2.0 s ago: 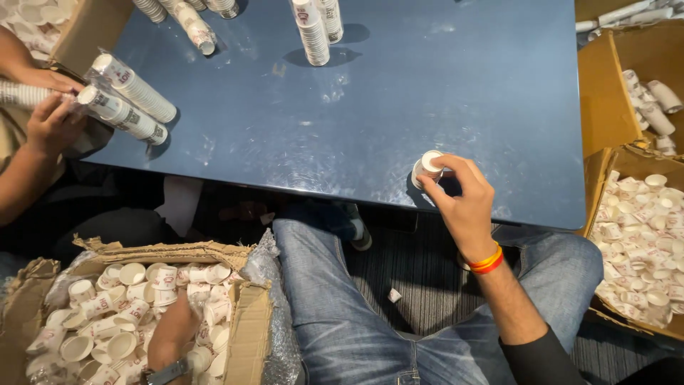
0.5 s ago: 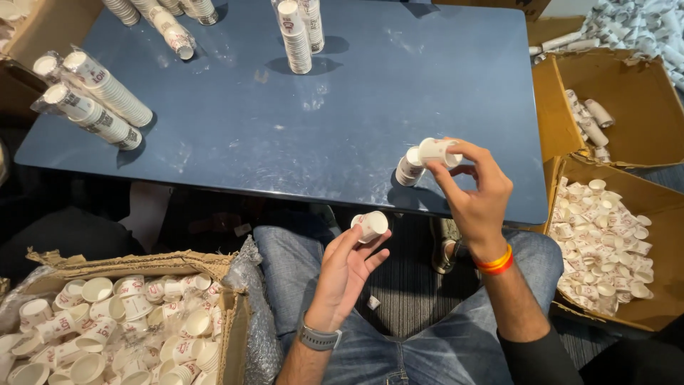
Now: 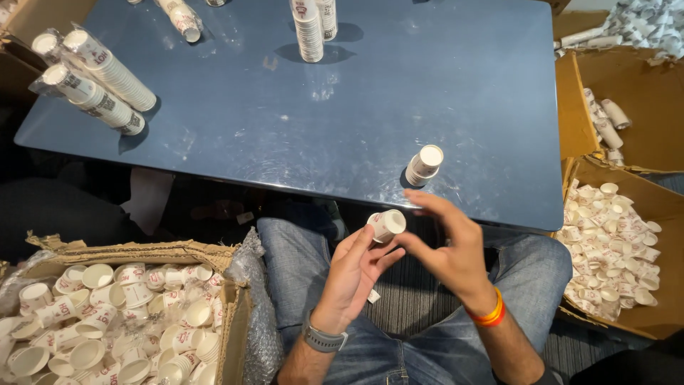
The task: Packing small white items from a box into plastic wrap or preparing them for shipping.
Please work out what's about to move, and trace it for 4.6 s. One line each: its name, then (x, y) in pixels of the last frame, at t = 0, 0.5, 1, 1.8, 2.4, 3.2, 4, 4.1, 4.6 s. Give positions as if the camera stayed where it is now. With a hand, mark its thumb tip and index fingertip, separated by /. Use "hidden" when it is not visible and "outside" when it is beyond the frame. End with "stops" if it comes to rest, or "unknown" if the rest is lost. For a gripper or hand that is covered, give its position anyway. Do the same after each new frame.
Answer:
white paper cup: (387, 225) (428, 160) (426, 162) (426, 162) hidden hidden hidden hidden hidden
white paper cup: hidden hidden hidden (414, 234) (427, 160) (427, 163) hidden hidden hidden
white paper cup: hidden hidden hidden (399, 264) (386, 219) (398, 215) (430, 149) (427, 151) (423, 160)
left hand: (366, 227)/(389, 221) (168, 237)/(171, 227) (152, 282)/(139, 269) (416, 279)/(394, 228) (387, 237)/(381, 211) (403, 238)/(382, 189) (438, 164)/(421, 138) (436, 167)/(421, 145) (406, 202)/(379, 156)
right hand: (399, 228)/(415, 192) (412, 167)/(430, 153) (427, 209)/(460, 191) (425, 238)/(424, 221) (422, 179)/(438, 158) (406, 222)/(410, 200) (421, 174)/(464, 149) (418, 177)/(466, 147) (409, 179)/(429, 152)

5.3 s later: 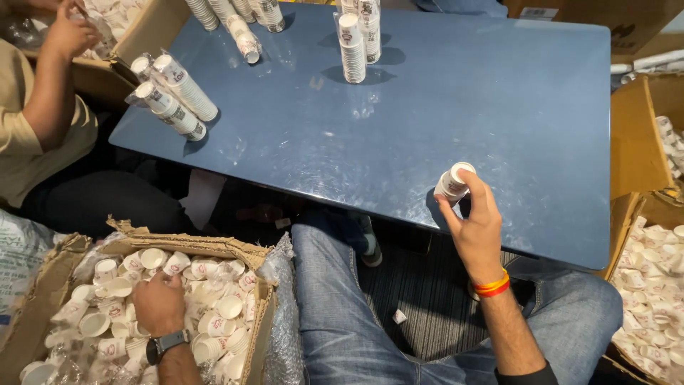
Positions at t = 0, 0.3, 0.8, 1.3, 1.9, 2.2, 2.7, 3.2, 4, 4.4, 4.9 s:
bunch of white paper cups: hidden hidden hidden hidden hidden hidden (169, 278) (262, 280) (412, 295) (399, 289) (398, 281)
white paper cup: hidden hidden hidden hidden hidden hidden hidden hidden (443, 303) (457, 303) (494, 171)
white paper cup: hidden hidden hidden hidden hidden hidden hidden hidden (415, 275) (403, 268) (395, 264)
left hand: (179, 277)/(166, 278) (165, 282)/(157, 283) (180, 294)/(165, 292) (167, 286)/(176, 274) (176, 274)/(161, 270) (185, 276)/(166, 255) (179, 286)/(157, 284) (255, 295)/(244, 271) (412, 296)/(422, 283) (406, 292)/(415, 280) (397, 281)/(404, 271)
right hand: (439, 196)/(461, 170) (437, 195)/(460, 169) (439, 199)/(462, 170) (439, 197)/(463, 171) (439, 198)/(462, 173) (438, 198)/(463, 173) (438, 197)/(463, 171) (447, 203)/(491, 171) (448, 322)/(460, 305) (447, 321)/(464, 310) (486, 184)/(507, 172)

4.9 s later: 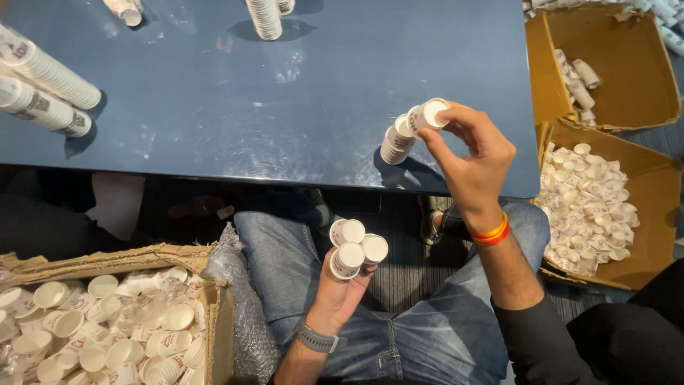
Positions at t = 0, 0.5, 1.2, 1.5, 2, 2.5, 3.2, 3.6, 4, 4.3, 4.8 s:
bunch of white paper cups: (354, 249) (361, 237) (351, 239) (361, 241) (355, 245) (349, 250) (361, 245) (363, 243) (357, 245) (357, 251) (346, 258)
white paper cup: (430, 115) (397, 118) hidden hidden hidden hidden hidden hidden hidden hidden hidden
white paper cup: (373, 249) (383, 240) (401, 124) (406, 125) (406, 125) (406, 125) hidden hidden hidden hidden hidden
white paper cup: (347, 232) (358, 223) (353, 222) (365, 224) (360, 226) (354, 225) (398, 121) stops
left hand: (353, 250)/(358, 237) (362, 237)/(369, 227) (351, 236)/(358, 230) (364, 239)/(369, 233) (359, 236)/(368, 231) (357, 247)/(366, 225) (370, 235)/(370, 234) (372, 233)/(372, 232) (360, 228)/(370, 226) (365, 236)/(364, 228) (349, 240)/(341, 238)
right hand: (424, 131)/(442, 114) (380, 224)/(391, 194) (389, 132)/(401, 103) (398, 151)/(430, 108) (374, 251)/(366, 237) (362, 237)/(350, 218) (391, 133)/(405, 117) (388, 158)/(421, 111) (357, 261)/(358, 224) (357, 264)/(352, 228) (344, 281)/(342, 243)

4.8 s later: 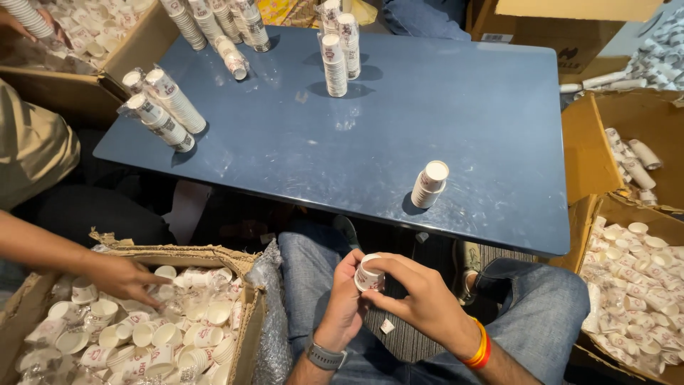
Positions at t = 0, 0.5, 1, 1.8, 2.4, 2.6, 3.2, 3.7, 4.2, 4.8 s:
bunch of white paper cups: (370, 275) (388, 269) (431, 169) (441, 164) stops
short stack of paper cups: hidden hidden hidden (133, 327) (416, 276) (421, 274) (400, 240) (387, 190) (400, 178) (395, 179)
white paper cup: hidden hidden hidden hidden hidden hidden hidden (470, 204) (460, 200) (480, 163)
left hand: (376, 268)/(369, 265) (385, 268)/(389, 253) (156, 328)/(128, 316) (152, 333)/(113, 317) (419, 300)/(421, 250) (428, 298)/(437, 248) (414, 255)/(410, 218) (392, 205)/(381, 171) (404, 194)/(396, 168) (402, 196)/(394, 171)
right hand: (366, 296)/(368, 263) (384, 288)/(386, 255) (421, 183)/(435, 156) (437, 204)/(462, 172) (427, 283)/(426, 251) (442, 284)/(436, 255) (431, 248)/(434, 231) (487, 199)/(481, 193) (460, 213)/(475, 190) (473, 174)/(492, 150)

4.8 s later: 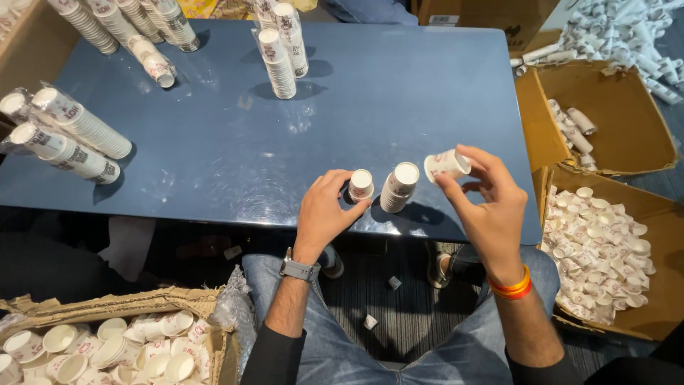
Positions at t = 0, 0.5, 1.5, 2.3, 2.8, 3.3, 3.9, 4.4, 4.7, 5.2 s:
short stack of paper cups: (360, 185) (356, 189) (357, 188) (352, 198) (355, 191) (355, 192) (356, 195) (352, 194) (347, 192) (412, 156)
white paper cup: (447, 165) (407, 174) hidden hidden hidden hidden hidden hidden hidden hidden
white paper cup: hidden hidden hidden hidden (425, 164) (416, 164) (409, 168) (409, 168) hidden hidden
white paper cup: hidden hidden hidden hidden hidden hidden hidden (352, 190) (414, 159) hidden
left hand: (370, 202)/(358, 177) (365, 209)/(356, 183) (362, 206)/(347, 160) (359, 218)/(349, 173) (357, 207)/(352, 177) (359, 208)/(352, 179) (355, 212)/(355, 180) (356, 209)/(355, 175) (357, 211)/(355, 179) (425, 170)/(411, 137)
right hand: (441, 177)/(458, 150) (399, 201)/(415, 170) (406, 178)/(418, 164) (347, 207)/(352, 183) (407, 178)/(427, 154) (401, 175)/(421, 155) (350, 219)/(359, 188) (342, 206)/(353, 186) (405, 164)/(422, 148) (387, 190)/(431, 150)

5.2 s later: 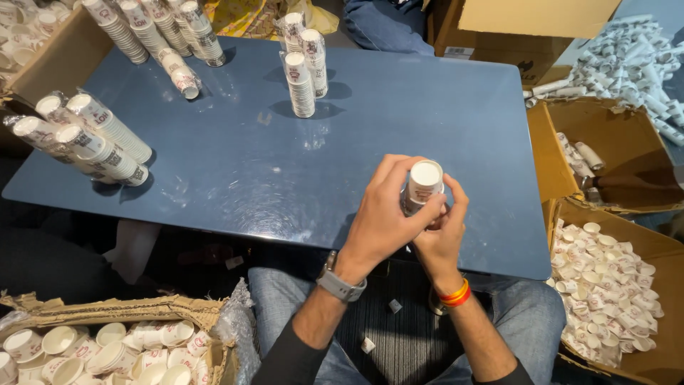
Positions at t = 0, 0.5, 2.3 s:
short stack of paper cups: (424, 182) (422, 189) (439, 216)
left hand: (437, 197)/(425, 164) (416, 203)/(409, 179) (118, 384)/(88, 380)
right hand: (397, 212)/(442, 176) (401, 222)/(451, 177) (390, 246)/(425, 217)

